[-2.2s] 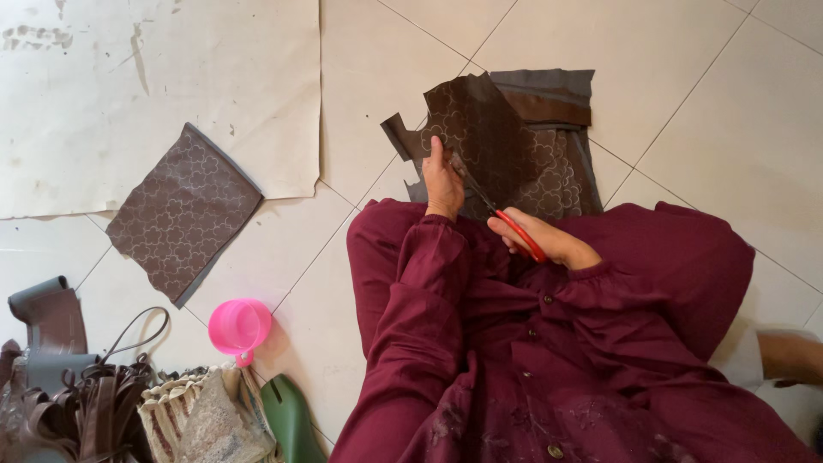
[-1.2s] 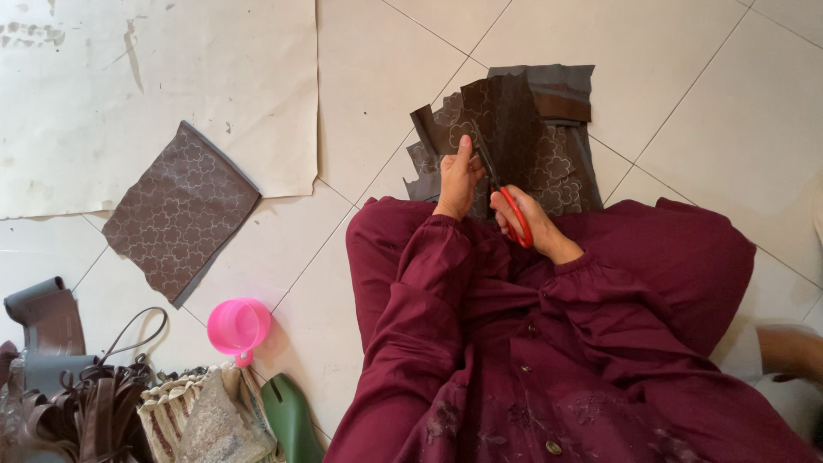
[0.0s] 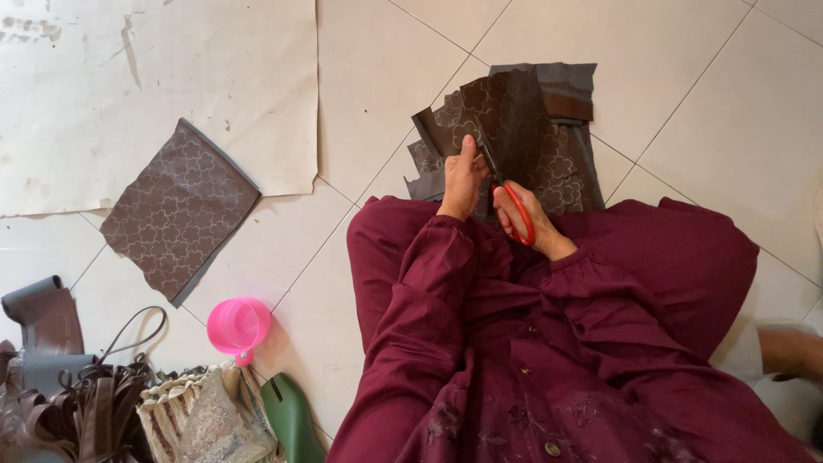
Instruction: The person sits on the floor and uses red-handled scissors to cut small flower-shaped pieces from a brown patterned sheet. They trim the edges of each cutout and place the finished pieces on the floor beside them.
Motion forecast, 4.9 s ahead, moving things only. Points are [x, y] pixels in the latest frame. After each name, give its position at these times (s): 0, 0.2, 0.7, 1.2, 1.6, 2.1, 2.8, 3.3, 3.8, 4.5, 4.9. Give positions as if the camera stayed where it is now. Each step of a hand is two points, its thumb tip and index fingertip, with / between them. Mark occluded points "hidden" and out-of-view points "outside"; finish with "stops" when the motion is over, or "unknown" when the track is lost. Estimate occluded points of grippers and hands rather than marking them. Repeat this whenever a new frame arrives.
red-handled scissors: [500, 184] [500, 184] [502, 183] [501, 183] [505, 183] [506, 180] [507, 180] [509, 179] [502, 181] [545, 159] [548, 183]
brown flower-patterned sheet: [492, 123] [493, 124] [493, 124] [494, 124] [497, 126] [497, 126] [499, 128] [501, 129] [496, 134] [500, 163] [513, 177]
small brown flower cutout: hidden hidden hidden hidden hidden hidden hidden hidden hidden [474, 99] [503, 110]
left hand: [468, 133]/[488, 146] [468, 132]/[490, 143] [472, 133]/[493, 142] [473, 134]/[492, 146] [478, 132]/[490, 151] [480, 130]/[488, 146] [482, 137]/[492, 154] [483, 137]/[496, 150] [474, 130]/[481, 129] [474, 91]/[482, 89] [512, 102]/[515, 96]
right hand: [498, 187]/[499, 207] [500, 185]/[499, 207] [500, 186]/[499, 206] [501, 186]/[498, 206] [501, 185]/[501, 207] [501, 183]/[503, 204] [503, 183]/[504, 204] [503, 183]/[505, 205] [495, 188]/[502, 206] [540, 174]/[547, 186] [538, 196]/[532, 194]

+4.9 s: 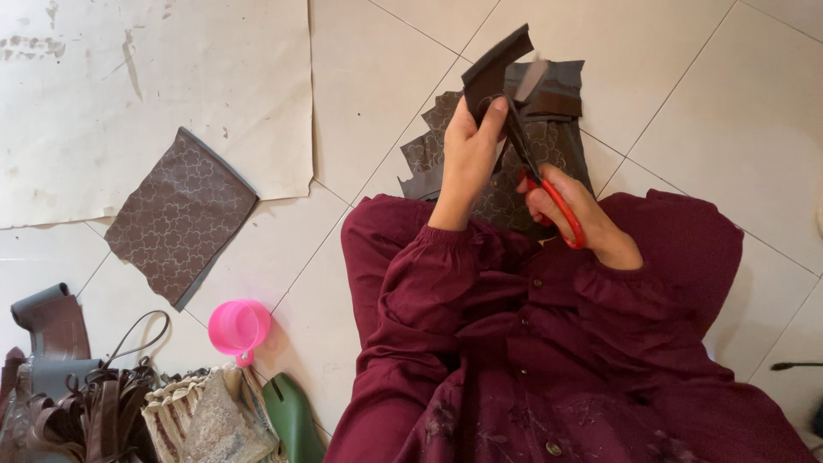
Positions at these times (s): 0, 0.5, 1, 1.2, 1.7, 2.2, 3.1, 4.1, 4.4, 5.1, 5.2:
red-handled scissors: [539, 179] [556, 197] [561, 204] [567, 205] [579, 223] [573, 226] [570, 233] stops
brown flower-patterned sheet: [504, 174] [556, 145] [541, 165] [542, 173] hidden hidden hidden hidden hidden hidden hidden
small brown flower cutout: [491, 108] [517, 139] [523, 149] [528, 154] [530, 169] [526, 171] [523, 180] [518, 177] [520, 179] [526, 183] [526, 183]
left hand: [500, 100]/[502, 94] [516, 136]/[516, 115] [531, 153]/[527, 135] [539, 161]/[532, 143] [534, 174]/[529, 149] [529, 175]/[528, 153] [528, 185]/[523, 164] [527, 176]/[507, 170] [527, 176]/[512, 166] [534, 183]/[518, 174] [534, 184]/[522, 170]
right hand: [529, 191]/[524, 190] [567, 227]/[529, 209] [562, 231]/[535, 212] [582, 240]/[541, 219] [596, 256]/[548, 232] [594, 263]/[547, 235] [584, 270]/[549, 247] [597, 279]/[551, 252] [593, 272]/[551, 254] [598, 278]/[532, 216] [597, 274]/[542, 244]

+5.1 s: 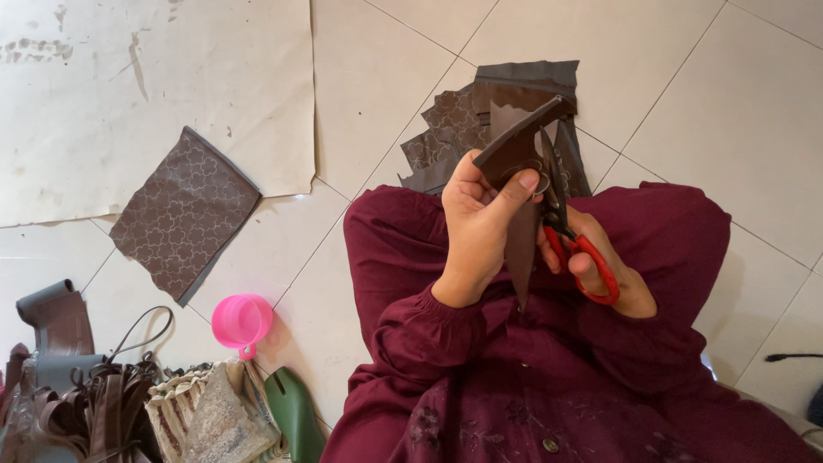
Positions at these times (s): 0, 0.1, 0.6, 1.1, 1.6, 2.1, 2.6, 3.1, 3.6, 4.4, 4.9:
red-handled scissors: [562, 225] [562, 225] [563, 222] [575, 215] [576, 212] [580, 182] [582, 174] [584, 185] [580, 186] [575, 188] [573, 186]
small brown flower cutout: [522, 175] [522, 175] [521, 172] [513, 170] [535, 169] [543, 133] [548, 121] [541, 130] [532, 129] stops
left hand: [529, 174]/[514, 166] [529, 175]/[518, 163] [530, 169]/[520, 151] [511, 161]/[520, 152] [540, 161]/[537, 169] [551, 118]/[541, 136] [555, 109]/[554, 112] [553, 122]/[543, 134] [547, 125]/[528, 138] [544, 130]/[528, 143] [541, 138]/[527, 147]
right hand: [592, 265]/[529, 210] [591, 262]/[539, 237] [589, 254]/[551, 241] [589, 257]/[555, 215] [597, 257]/[557, 218] [604, 217]/[563, 197] [602, 207]/[565, 193] [610, 220]/[568, 201] [611, 224]/[570, 205] [600, 221]/[567, 209] [597, 221]/[565, 210]

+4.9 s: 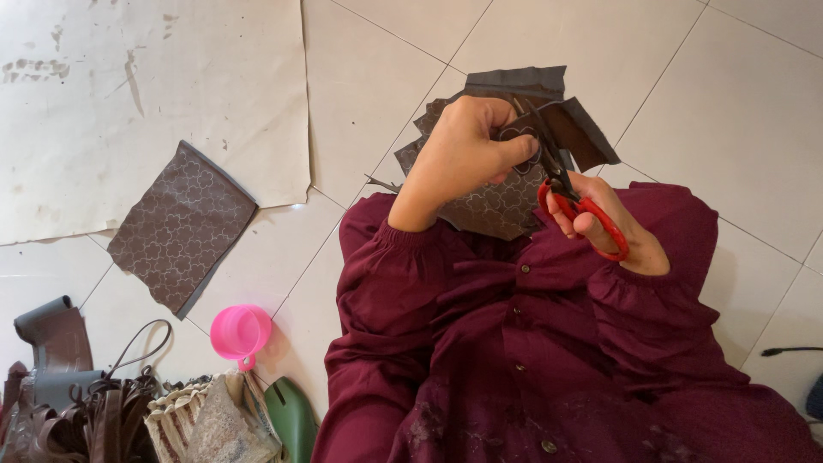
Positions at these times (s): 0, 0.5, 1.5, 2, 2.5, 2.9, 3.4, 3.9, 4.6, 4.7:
red-handled scissors: [563, 189] [557, 188] [562, 195] [567, 199] [576, 210] [574, 211] [586, 213] [583, 210] [568, 200] [567, 200]
small brown flower cutout: [518, 138] [527, 133] [524, 133] [500, 134] [503, 138] [506, 143] [505, 147] [510, 146] [516, 152] [514, 151]
left hand: [529, 143]/[516, 152] [545, 133]/[539, 133] [539, 134]/[532, 129] [516, 135]/[514, 125] [518, 145]/[514, 141] [522, 152]/[519, 147] [524, 158]/[520, 159] [528, 156]/[516, 162] [533, 156]/[523, 161] [531, 157]/[525, 158]
right hand: [587, 222]/[557, 212] [575, 229]/[537, 212] [579, 229]/[551, 218] [570, 238]/[556, 217] [574, 253]/[570, 229] [580, 255]/[573, 236] [590, 262]/[591, 235] [583, 260]/[581, 228] [575, 248]/[563, 224] [578, 248]/[562, 223]

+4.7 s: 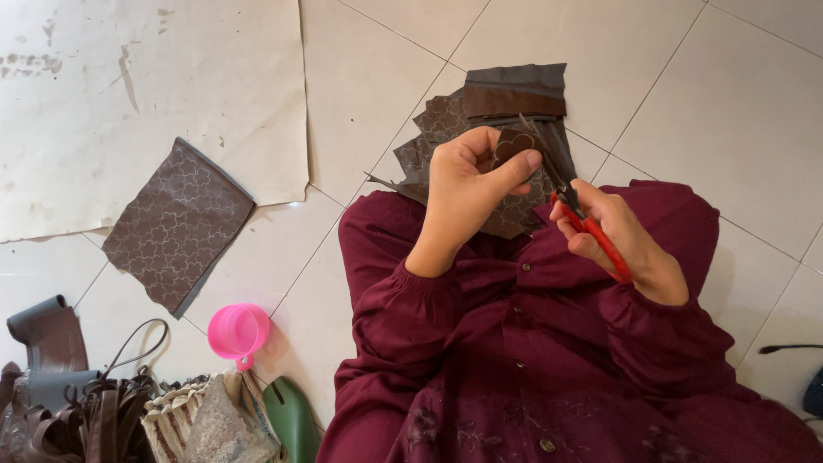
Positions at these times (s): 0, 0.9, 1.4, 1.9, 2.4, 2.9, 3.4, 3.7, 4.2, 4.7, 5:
red-handled scissors: [568, 198] [569, 186] [575, 187] [581, 189] [573, 191] [572, 194] [568, 196] [565, 192] [567, 193] [603, 157] [616, 122]
small brown flower cutout: [516, 148] [531, 145] [533, 144] [526, 151] [530, 156] [530, 158] [527, 157] [530, 155] [528, 155] [539, 138] [550, 141]
left hand: [533, 154]/[527, 155] [547, 151]/[534, 158] [552, 148]/[538, 153] [538, 163]/[534, 160] [546, 162]/[535, 177] [548, 166]/[532, 179] [546, 163]/[533, 178] [551, 157]/[547, 168] [547, 157]/[540, 171] [517, 132]/[545, 128] [529, 149]/[547, 123]
right hand: [581, 246]/[563, 221] [583, 235]/[560, 214] [586, 224]/[569, 219] [582, 236]/[568, 200] [590, 242]/[566, 217] [596, 244]/[574, 225] [589, 247]/[561, 224] [583, 235]/[556, 222] [585, 232]/[564, 226] [564, 194]/[570, 171] [557, 151]/[569, 135]

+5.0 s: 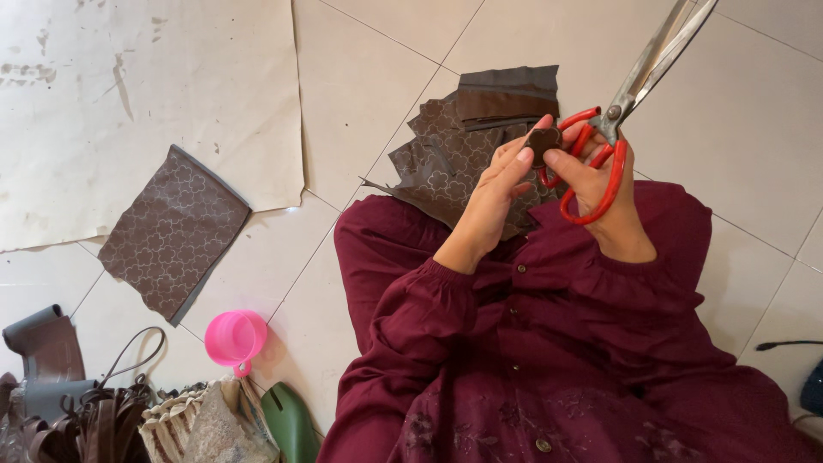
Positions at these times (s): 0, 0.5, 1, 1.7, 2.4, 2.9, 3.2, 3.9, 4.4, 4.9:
red-handled scissors: [608, 122] [589, 128] [571, 147] [545, 205] [546, 208] [551, 211] [570, 197] [572, 206] [577, 202] [582, 205]
small brown flower cutout: [543, 143] [528, 158] [505, 169] [506, 172] [510, 175] [510, 176] [507, 179] [507, 181] [510, 185] [514, 192]
left hand: [522, 151]/[540, 124] [506, 156]/[508, 147] [497, 162]/[497, 157] [511, 169]/[506, 160] [515, 173]/[511, 161] [514, 176]/[510, 165] [514, 177]/[515, 163] [516, 180]/[512, 174] [517, 186]/[517, 171] [520, 192]/[513, 179]
right hand: [551, 152]/[562, 136] [541, 163]/[555, 143] [549, 175]/[540, 162] [538, 229]/[534, 222] [558, 233]/[541, 235] [557, 233]/[555, 241] [563, 231]/[558, 217] [570, 246]/[577, 232] [571, 248]/[578, 217] [578, 252]/[587, 226]

